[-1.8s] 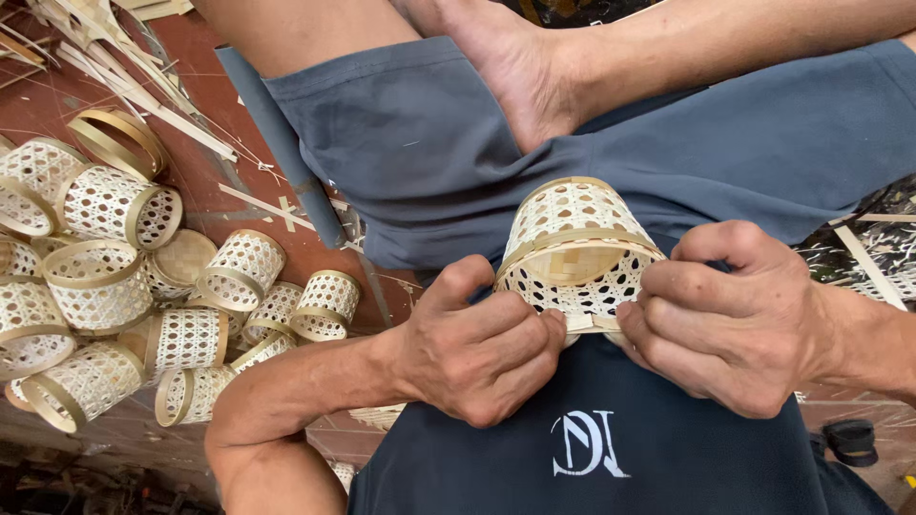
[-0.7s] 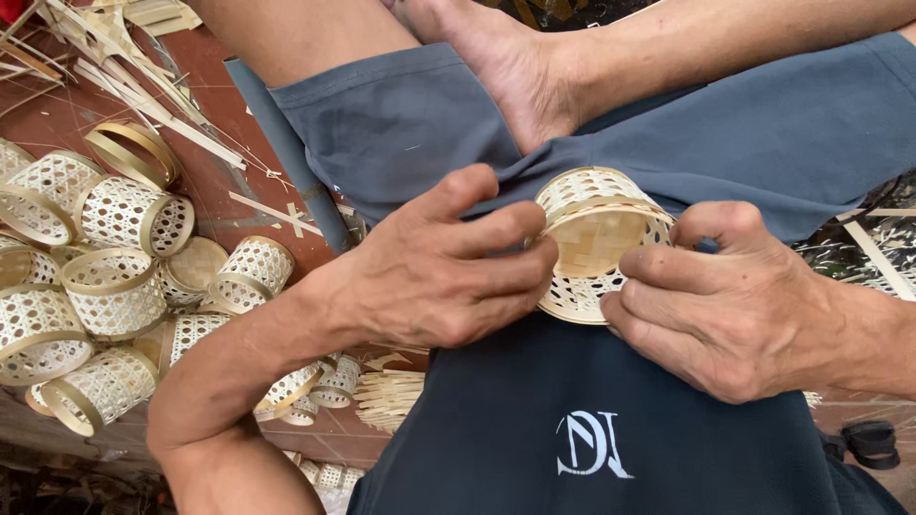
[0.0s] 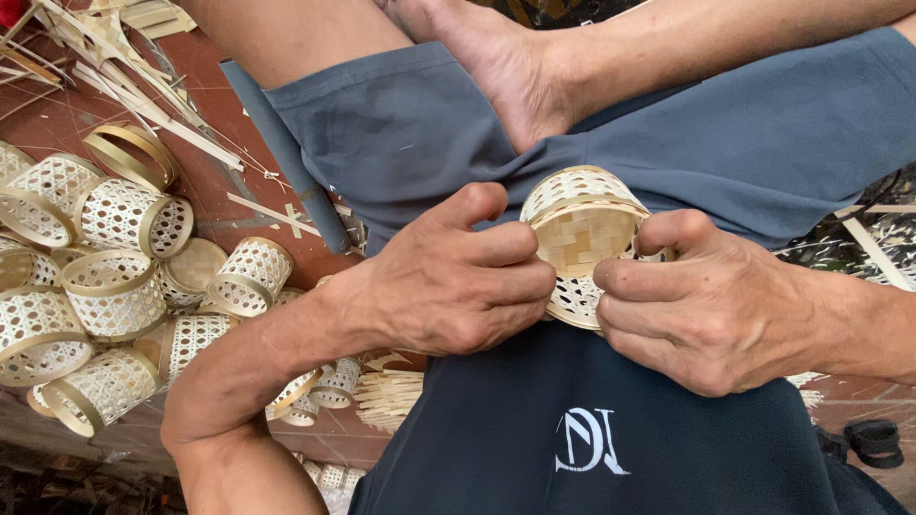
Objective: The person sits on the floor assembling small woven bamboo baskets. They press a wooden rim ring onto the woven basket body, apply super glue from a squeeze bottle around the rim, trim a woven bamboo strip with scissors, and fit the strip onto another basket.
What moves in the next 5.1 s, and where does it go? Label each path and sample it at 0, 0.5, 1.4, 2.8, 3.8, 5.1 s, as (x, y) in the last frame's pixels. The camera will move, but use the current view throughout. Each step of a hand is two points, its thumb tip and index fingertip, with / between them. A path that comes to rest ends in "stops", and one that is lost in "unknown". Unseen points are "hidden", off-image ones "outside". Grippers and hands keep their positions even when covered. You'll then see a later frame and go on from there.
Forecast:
small woven bamboo basket: (585, 240) (545, 152) (521, 124) (555, 38) (580, 163) (578, 194)
left hand: (515, 306)/(514, 298) (571, 247)/(542, 198) (490, 92)/(457, 110) (514, 126)/(479, 50) (598, 216)/(585, 98) (573, 212)/(572, 147)
right hand: (643, 333)/(628, 317) (592, 138)/(594, 100) (553, 58)/(553, 24) (594, 105)/(634, 10) (565, 219)/(551, 185) (555, 265)/(538, 224)

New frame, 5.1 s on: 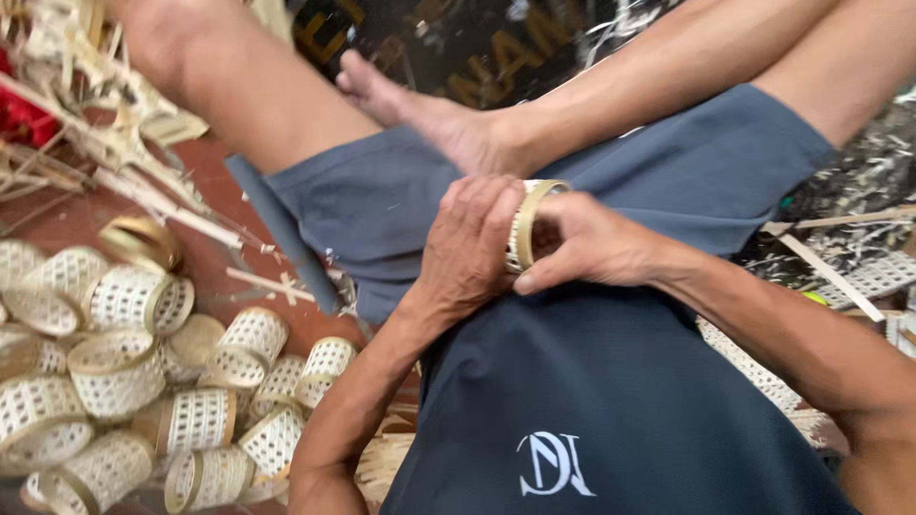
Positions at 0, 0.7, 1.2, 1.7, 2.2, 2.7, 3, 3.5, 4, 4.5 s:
small woven bamboo basket: (530, 225) (519, 228) (509, 228) (506, 238) (486, 254) (492, 255) (484, 253) (491, 258) (473, 266) (499, 318)
left hand: (530, 242)/(516, 187) (524, 247)/(507, 211) (516, 246)/(493, 204) (519, 258)/(493, 221) (506, 276)/(473, 213) (511, 277)/(470, 230) (516, 294)/(470, 227) (502, 273)/(468, 233) (477, 288)/(461, 234) (489, 319)/(509, 280)
right hand: (519, 285)/(500, 253) (506, 259)/(491, 230) (499, 260)/(487, 227) (493, 269)/(480, 242) (475, 304)/(462, 275) (481, 287)/(469, 261) (466, 309)/(450, 276) (480, 309)/(469, 278) (505, 345)/(491, 309) (546, 336)/(557, 302)

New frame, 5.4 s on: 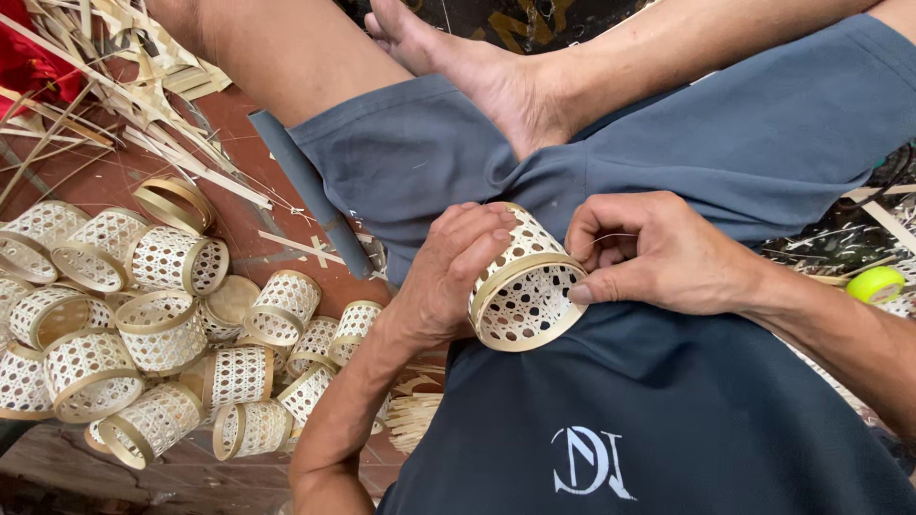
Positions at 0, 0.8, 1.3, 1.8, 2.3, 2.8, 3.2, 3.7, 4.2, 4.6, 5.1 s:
small woven bamboo basket: (524, 283) (525, 288) (530, 299) (533, 272) (537, 289) (534, 309) (534, 321) (512, 285) (551, 321) (543, 316) (526, 288)
left hand: (520, 287)/(501, 240) (532, 312)/(507, 234) (534, 343)/(518, 235) (559, 358)/(514, 217) (550, 342)/(515, 239) (527, 339)/(509, 245) (533, 325)/(513, 260) (532, 288)/(465, 246) (550, 353)/(525, 255) (543, 310)/(501, 269) (530, 271)/(466, 259)
right hand: (581, 296)/(584, 268) (573, 282)/(571, 250) (573, 291)/(574, 267) (580, 265)/(581, 235) (592, 295)/(585, 256) (595, 288)/(585, 258) (587, 304)/(586, 273) (579, 291)/(568, 248) (594, 294)/(580, 260) (596, 304)/(586, 269) (590, 288)/(578, 253)

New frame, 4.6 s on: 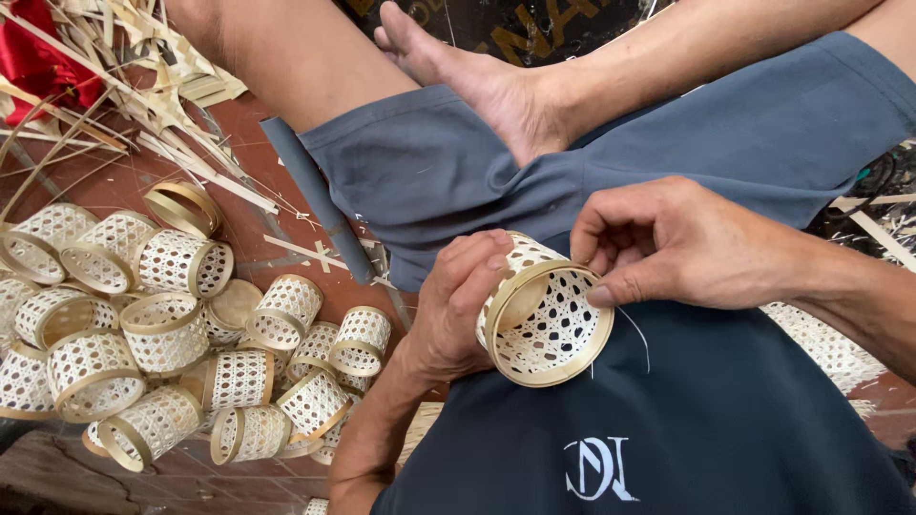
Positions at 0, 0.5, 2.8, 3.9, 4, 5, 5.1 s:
small woven bamboo basket: (542, 309) (525, 282) outside stops
narrow gray plastic pipe: (316, 200) (316, 200) (316, 200) (316, 200) (316, 200) (854, 58) (876, 68)
thin bamboo strip: hidden hidden hidden (613, 47) (602, 51) (860, 216) (873, 225)
left hand: (542, 306)/(502, 262) (530, 269)/(469, 252) outside (448, 95)/(441, 80) (401, 106)/(396, 97) (761, 231)/(752, 67) (777, 232)/(772, 97)

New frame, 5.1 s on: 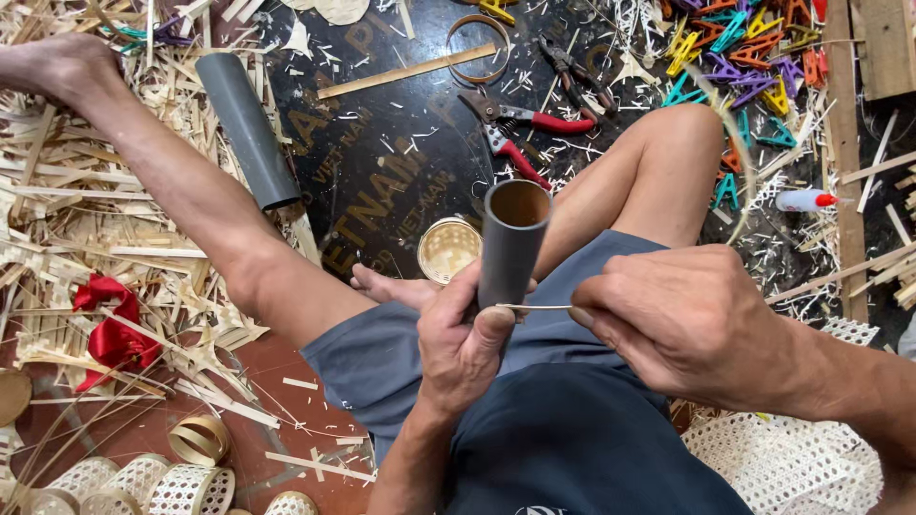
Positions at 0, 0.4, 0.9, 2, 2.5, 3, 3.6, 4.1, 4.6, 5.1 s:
small woven bamboo basket: (449, 250) (449, 250) (449, 250) (447, 231) (454, 230) (454, 234) (453, 242) (443, 238) (430, 239) (452, 240)
narrow gray plastic pipe: (511, 255) (516, 322) (477, 297) (299, 391) stops
thin bamboo strip: (548, 306) (543, 361) (501, 341) (438, 213) (445, 215) (440, 223) (438, 225) (478, 194) (463, 185) (426, 234)
left hand: (499, 315)/(516, 268) (479, 342)/(547, 333) (433, 331)/(480, 314) (426, 234)/(420, 217) (435, 236)/(436, 222) (437, 237)/(437, 225) (437, 234)/(437, 231) (441, 258)/(439, 254) (439, 254)/(438, 251) (435, 252)/(433, 252)
right hand: (584, 316)/(596, 304) (575, 365)/(593, 341) (553, 353)/(539, 327) (464, 201)/(452, 195) (462, 206)/(451, 200) (441, 213)/(454, 206) (432, 214)/(440, 211) (428, 246)/(431, 243) (396, 240)/(401, 239) (408, 220)/(411, 208)

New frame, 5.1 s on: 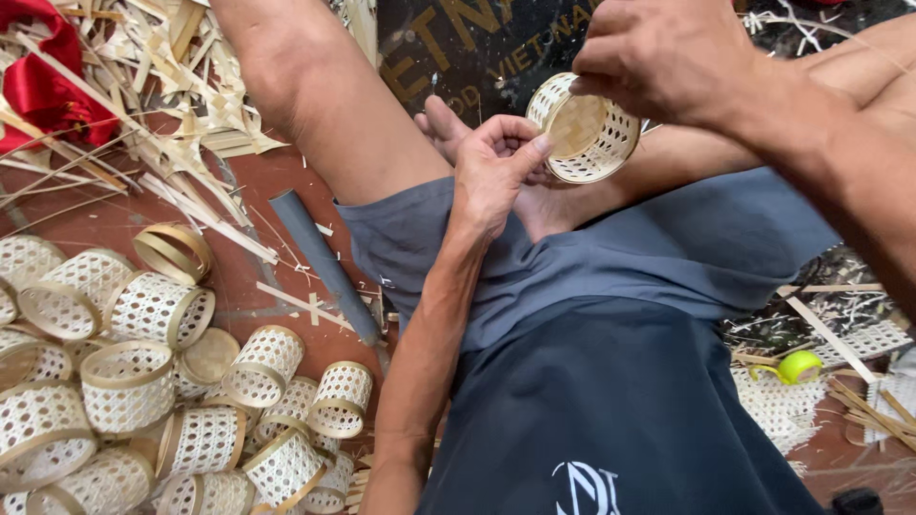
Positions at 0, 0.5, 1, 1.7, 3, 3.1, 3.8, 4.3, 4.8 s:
small woven bamboo basket: (582, 129) (582, 134) (584, 136) (589, 151) (594, 146) (592, 139) (599, 148) (577, 153) (576, 144)
thin bamboo strip: (558, 109) (556, 115) (594, 92) (581, 98) (558, 127) (558, 127) (584, 106) (545, 127) (559, 110)
left hand: (547, 134)/(540, 131) (549, 143)/(542, 107) (570, 107)/(568, 93) (574, 93)/(568, 90) (558, 149)/(550, 125) (558, 146)/(550, 123) (576, 114)/(574, 101) (540, 132)/(537, 124) (535, 118)/(533, 114)
right hand: (561, 85)/(573, 65) (551, 82)/(566, 79) (590, 75)/(589, 69) (572, 85)/(574, 73) (551, 106)/(555, 86) (546, 112)/(553, 95) (546, 101)/(542, 89) (516, 96)/(531, 85) (543, 87)/(550, 78)

